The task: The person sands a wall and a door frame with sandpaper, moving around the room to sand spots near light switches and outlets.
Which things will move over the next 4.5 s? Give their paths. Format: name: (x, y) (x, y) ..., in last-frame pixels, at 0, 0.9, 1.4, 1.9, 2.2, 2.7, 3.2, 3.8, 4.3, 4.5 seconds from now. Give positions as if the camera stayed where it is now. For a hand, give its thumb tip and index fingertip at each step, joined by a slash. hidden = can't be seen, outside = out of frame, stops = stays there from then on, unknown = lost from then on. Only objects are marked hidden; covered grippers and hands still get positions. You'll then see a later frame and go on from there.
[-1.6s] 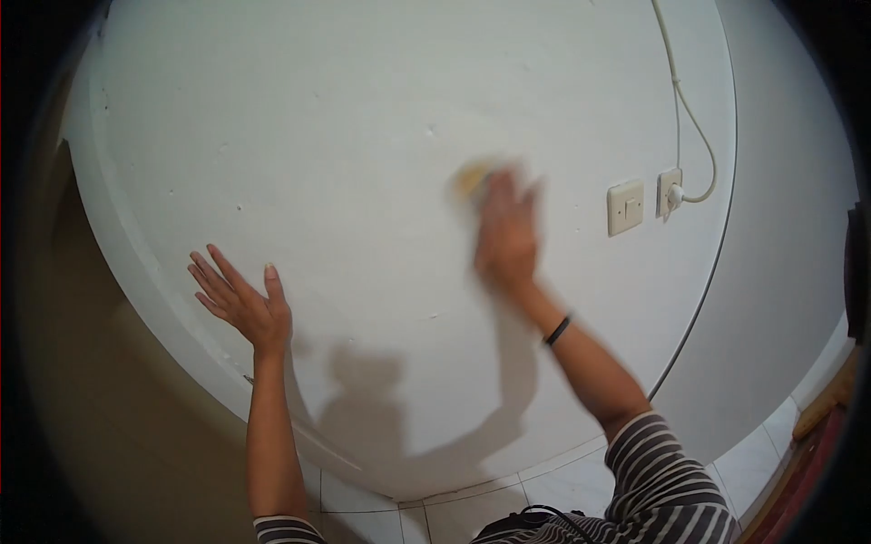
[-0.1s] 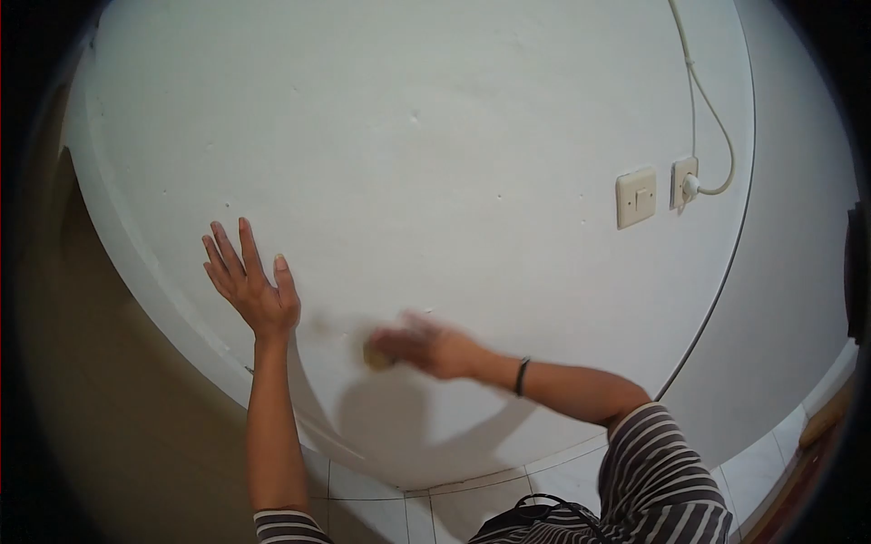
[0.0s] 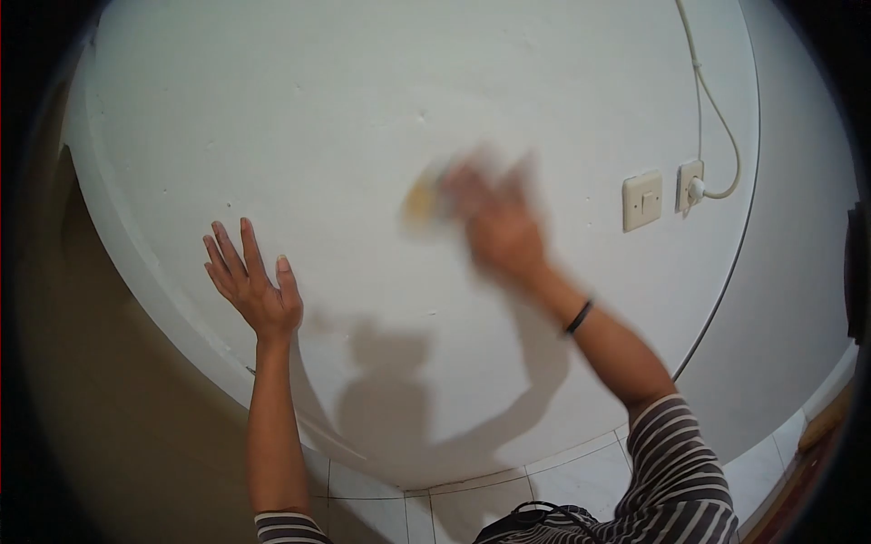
yellow and grey sandpaper: (433, 199) (457, 151) (596, 40) (567, 76) (416, 318) (516, 87) (618, 49) (620, 34) (540, 92) (547, 132)
right hand: (478, 222)/(456, 187) (474, 212)/(466, 173) (579, 84)/(589, 52) (582, 121)/(585, 82) (461, 313)/(439, 289) (534, 149)/(528, 105) (602, 98)/(603, 58) (608, 80)/(618, 40) (564, 145)/(560, 97) (561, 190)/(563, 147)

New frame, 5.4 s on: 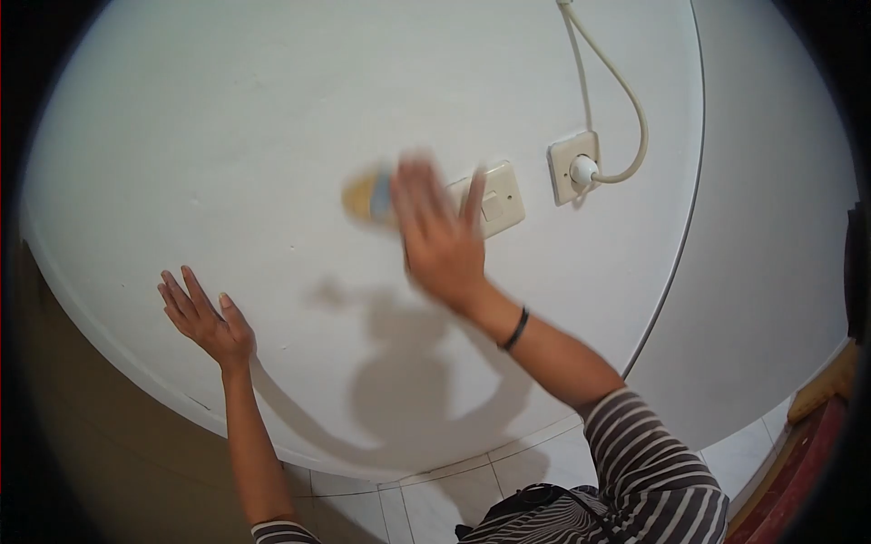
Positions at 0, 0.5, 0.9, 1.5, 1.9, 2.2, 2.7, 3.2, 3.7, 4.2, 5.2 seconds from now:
yellow and grey sandpaper: (376, 197) (386, 309) (341, 149) (570, 219) (547, 244) (572, 213) (632, 250) (540, 328) (541, 307) (462, 343) (599, 310)
left hand: (219, 293)/(184, 264) (219, 293)/(185, 265) (222, 294)/(187, 265) (221, 294)/(187, 264) (223, 294)/(190, 264) (225, 286)/(183, 263) (333, 245)/(298, 199) (346, 291)/(315, 257) (400, 335)/(375, 308) (400, 357)/(385, 321) (418, 349)/(407, 316)
right hand: (418, 215)/(402, 172) (418, 311)/(406, 279) (389, 191)/(374, 144) (541, 256)/(560, 230) (560, 270)/(561, 242) (553, 250)/(566, 222) (609, 267)/(624, 248) (540, 347)/(550, 327) (529, 317)/(554, 301) (477, 352)/(493, 332) (585, 322)/(602, 308)

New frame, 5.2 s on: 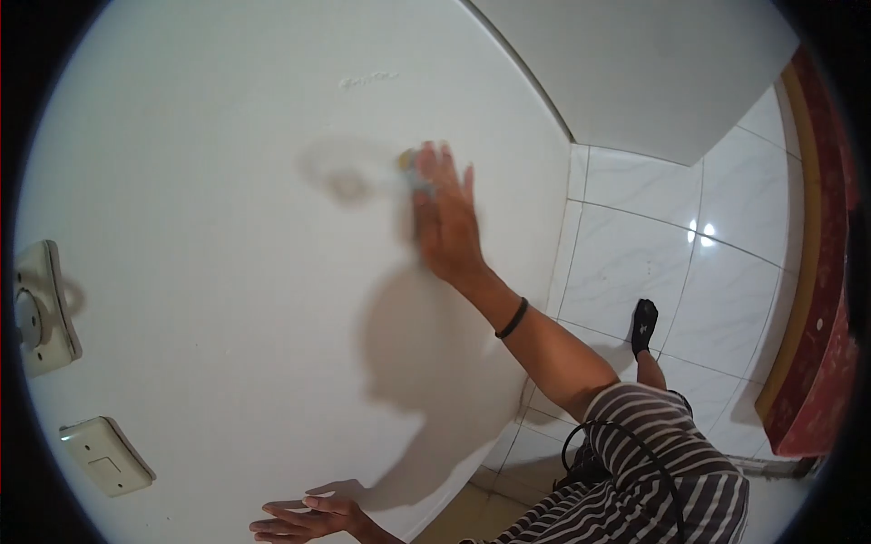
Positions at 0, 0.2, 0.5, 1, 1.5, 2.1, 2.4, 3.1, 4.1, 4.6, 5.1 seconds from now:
yellow and grey sandpaper: (414, 169) (342, 363) (357, 276) (370, 394) (349, 280) (429, 168) (373, 379) (362, 334) (811, 194) (778, 206) (729, 112)
left hand: (305, 503)/(259, 506) (304, 498)/(258, 502) (300, 486)/(253, 501) (304, 438)/(249, 456) (303, 442)/(250, 458) (309, 447)/(254, 454) (310, 447)/(256, 451) (314, 448)/(264, 444) (323, 409)/(273, 413) (587, 199)/(540, 164) (695, 96)/(664, 67)
right hand: (418, 208)/(413, 163) (375, 368)/(347, 351) (383, 270)/(360, 247) (384, 383)/(356, 377) (377, 305)/(358, 274) (422, 211)/(429, 173) (389, 355)/(359, 349) (376, 316)/(351, 292) (810, 199)/(799, 204) (780, 201)/(768, 201) (736, 113)/(721, 119)

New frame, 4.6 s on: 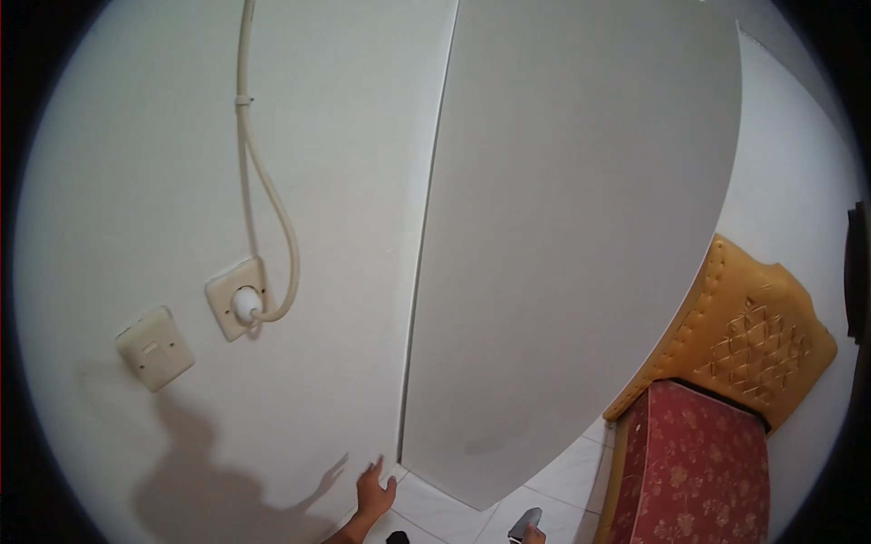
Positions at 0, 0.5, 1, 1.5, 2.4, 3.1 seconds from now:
yellow and grey sandpaper: (525, 525) (498, 472) (456, 474) (417, 479) hidden outside
left hand: (394, 478)/(383, 455) (464, 459)/(462, 445) (353, 495)/(318, 490) unknown
right hand: (526, 521)/(520, 523) (500, 473)/(493, 476) (465, 471)/(466, 477) (426, 475)/(414, 477) unknown

